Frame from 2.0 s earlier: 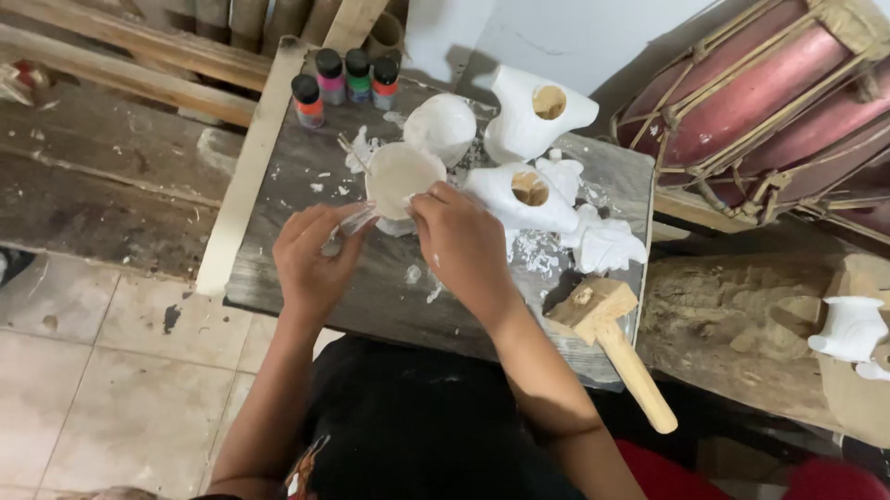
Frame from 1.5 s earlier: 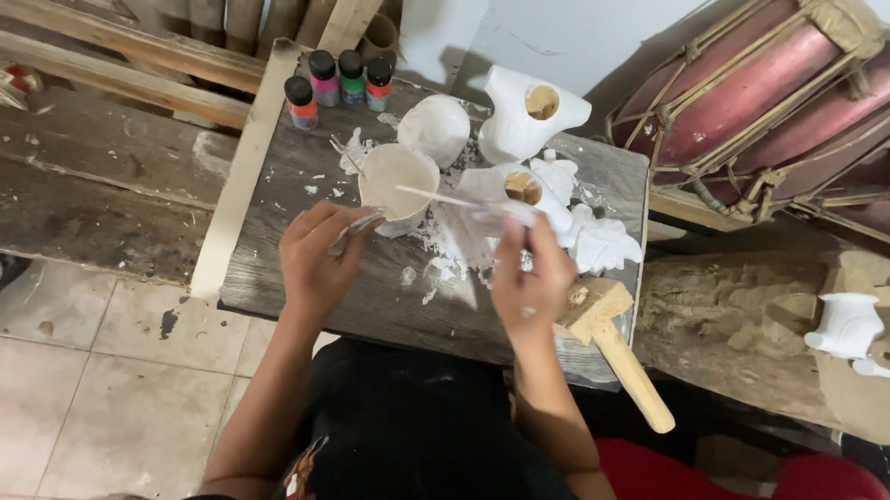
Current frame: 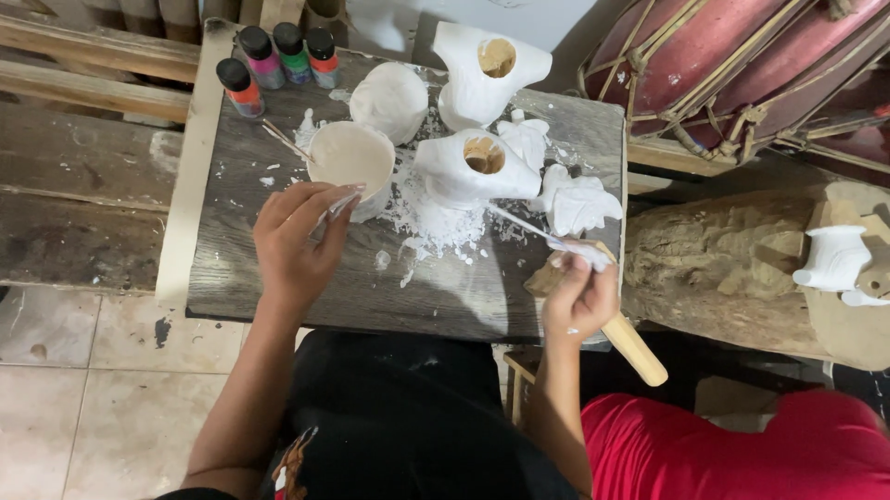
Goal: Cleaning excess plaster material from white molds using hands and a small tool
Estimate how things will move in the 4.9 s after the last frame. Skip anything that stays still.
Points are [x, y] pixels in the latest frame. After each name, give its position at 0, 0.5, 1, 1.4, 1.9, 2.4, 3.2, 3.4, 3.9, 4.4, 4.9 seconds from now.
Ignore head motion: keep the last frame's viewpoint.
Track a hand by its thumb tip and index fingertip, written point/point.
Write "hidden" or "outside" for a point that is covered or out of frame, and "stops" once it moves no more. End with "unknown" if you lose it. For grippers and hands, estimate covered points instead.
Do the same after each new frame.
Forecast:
thin plaster-coated brush tool: [540, 233] [525, 232] [568, 234] [532, 235] [576, 227] [592, 226] [494, 214] [417, 173] [488, 146] hidden hidden
left hand: [354, 194]/[354, 195] [355, 191]/[355, 189] [359, 193]/[357, 191] [358, 195]/[358, 192] [366, 195]/[366, 193] [368, 193]/[368, 190] [370, 183]/[372, 175] [352, 179]/[354, 175] [323, 186]/[325, 169] [317, 210]/[323, 199] [348, 235]/[353, 229]
right hand: [585, 254]/[569, 257] [555, 254]/[544, 260] [632, 272]/[615, 266] [570, 256]/[556, 260] [644, 257]/[627, 249] [658, 259]/[642, 250] [542, 235]/[527, 237] [450, 188]/[451, 213] [519, 140]/[507, 155] [482, 153]/[508, 167] [495, 153]/[499, 168]

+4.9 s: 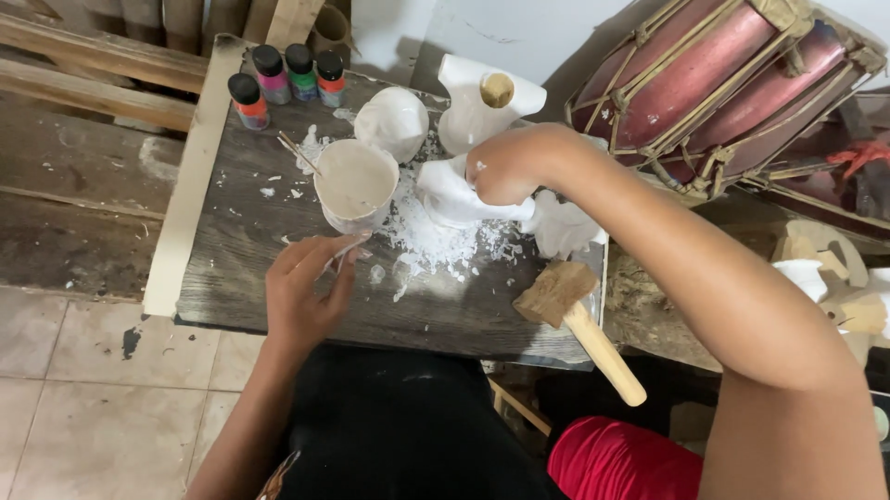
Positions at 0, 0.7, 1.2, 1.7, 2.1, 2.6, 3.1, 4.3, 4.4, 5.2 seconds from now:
white torso figure with neck hole: [458, 192] [463, 199] [463, 214] [461, 210] [460, 216] [475, 221] [631, 163] [597, 135] [593, 136] [589, 125]
left hand: [355, 249]/[361, 243] [371, 267]/[381, 261] [382, 266]/[389, 256] [382, 265]/[389, 255] [354, 259]/[365, 252] [363, 260]/[372, 254] [371, 252]/[388, 241] [480, 226]/[492, 216] [481, 221]/[494, 211] [478, 203]/[488, 197]
right hand: [495, 179]/[497, 193] [508, 199]/[491, 206] [516, 208]/[499, 221] [490, 209]/[476, 217] [490, 204]/[493, 227] [508, 221]/[492, 228] [684, 177]/[648, 159] [645, 140]/[621, 146] [641, 140]/[625, 157] [627, 124]/[609, 119]

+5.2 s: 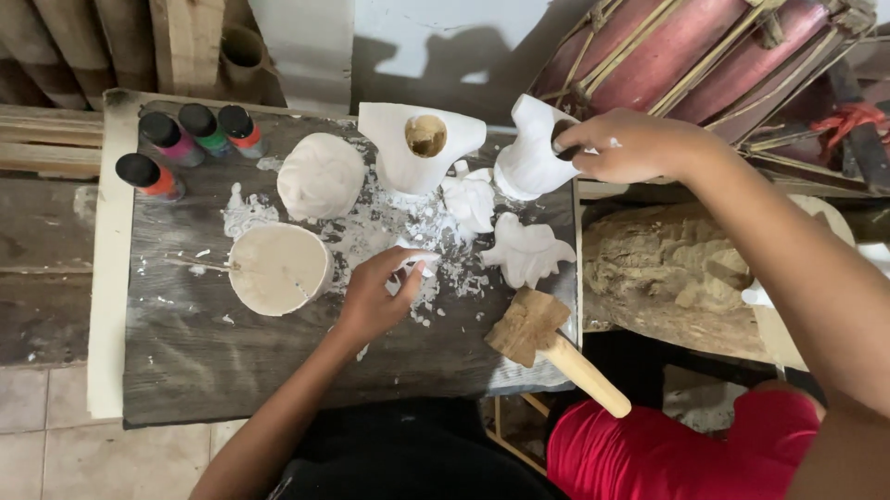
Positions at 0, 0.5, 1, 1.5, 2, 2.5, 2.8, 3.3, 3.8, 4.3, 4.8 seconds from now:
white torso figure with neck hole: [537, 153] [550, 160] [550, 164] [561, 168] stops
white carved ornamental head piece: [527, 250] [527, 250] [527, 250] [527, 250] [527, 250] [527, 250] [527, 250] [527, 250] [540, 259] [456, 263] [428, 261]
left hand: [421, 264]/[432, 253] [420, 274]/[430, 262] [415, 275]/[429, 264] [427, 282]/[433, 270] [441, 272]/[449, 265] [456, 265]/[451, 252] [471, 267]/[459, 247] [468, 262]/[462, 236] [485, 287]/[482, 245] [383, 346]/[369, 287] [362, 332]/[345, 279]
right hand: [576, 158]/[557, 145] [591, 166]/[577, 164] [595, 162]/[576, 162] [628, 193]/[603, 180] [605, 275]/[604, 272] [581, 289]/[580, 270] [580, 287]/[580, 266] [577, 301]/[583, 274] [593, 317]/[598, 289] [516, 325]/[515, 290] [482, 314]/[492, 289]

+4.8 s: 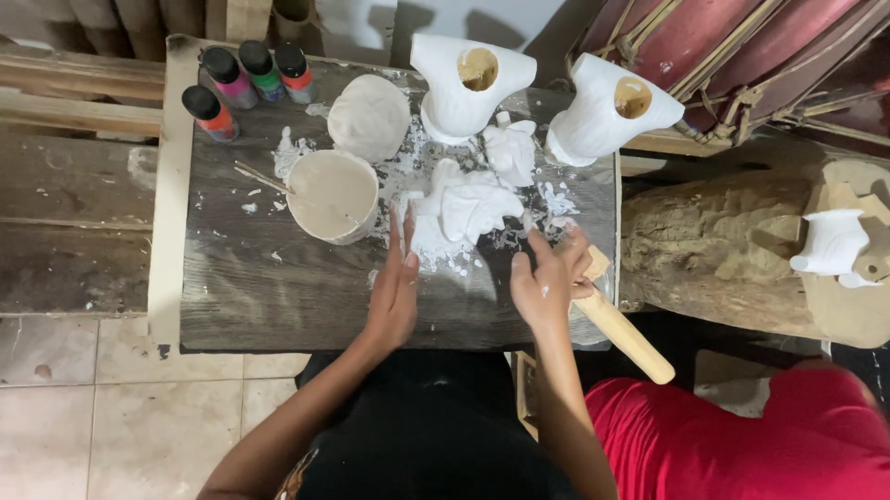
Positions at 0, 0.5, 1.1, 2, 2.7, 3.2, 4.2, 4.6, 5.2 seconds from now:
thin plaster-coated brush tool: hidden hidden hidden hidden hidden hidden [508, 185] [507, 203] [505, 221]
white carved ornamental head piece: [470, 203] [455, 204] [440, 211] [430, 219] stops
left hand: [410, 255]/[394, 205] [403, 242]/[388, 198] [421, 254]/[399, 204] [429, 268]/[453, 247] [415, 270]/[443, 246] [415, 269]/[441, 245] [408, 282]/[428, 262] [406, 279]/[424, 259] [403, 277]/[420, 256]
right hand: [521, 258]/[531, 236] [512, 261]/[516, 243] [512, 261]/[519, 239] [360, 204]/[353, 198] [366, 221]/[371, 215] [318, 210]/[333, 206] [567, 169]/[553, 167] [556, 197]/[546, 200] [562, 225]/[552, 226]

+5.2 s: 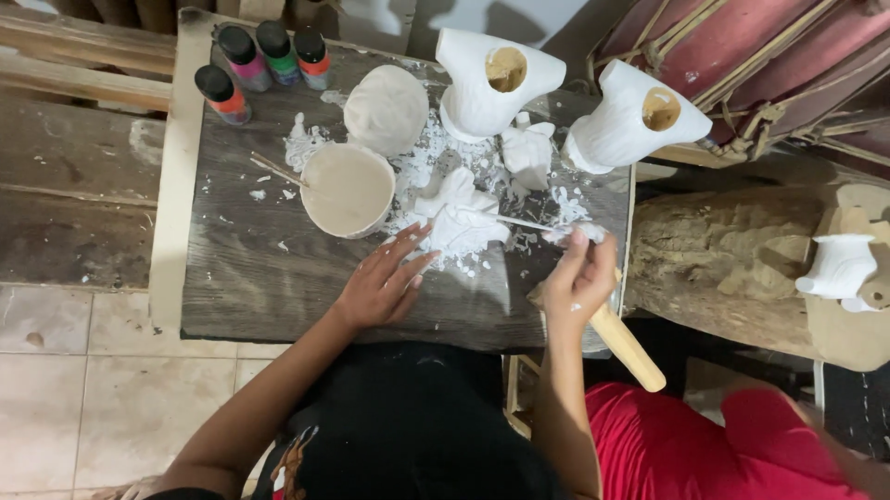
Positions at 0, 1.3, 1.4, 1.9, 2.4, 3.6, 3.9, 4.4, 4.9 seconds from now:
thin plaster-coated brush tool: [526, 224] [517, 239] [516, 240] [498, 242] [466, 229] [507, 211] [517, 219] [519, 216] [524, 201]
left hand: [418, 274]/[437, 254] [416, 275]/[437, 252] [416, 274]/[435, 251] [414, 275]/[427, 245] stops
right hand: [585, 233]/[573, 233] [552, 254]/[543, 262] [560, 257]/[550, 261] [536, 251]/[531, 259] [500, 235]/[499, 251] [542, 213]/[540, 232] [557, 229]/[555, 240] [559, 217]/[549, 226] [570, 210]/[557, 216]

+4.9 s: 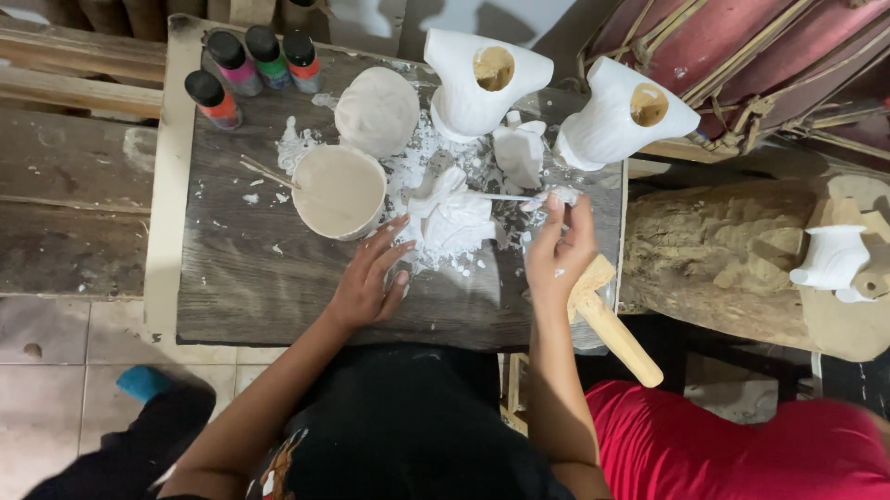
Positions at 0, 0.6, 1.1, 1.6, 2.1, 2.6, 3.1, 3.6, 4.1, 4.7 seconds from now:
thin plaster-coated brush tool: [515, 197] [507, 179] [510, 174] [504, 187] [497, 197] [515, 191] [520, 193] [539, 202] [547, 209] [526, 231]
right hand: [561, 205]/[548, 212] [558, 180]/[544, 192] [554, 169]/[540, 176] [547, 200]/[537, 209] [533, 207]/[528, 225] [560, 203]/[549, 211] [568, 201]/[556, 206] [590, 206]/[576, 211] [597, 214]/[585, 219] [559, 238]/[547, 244]

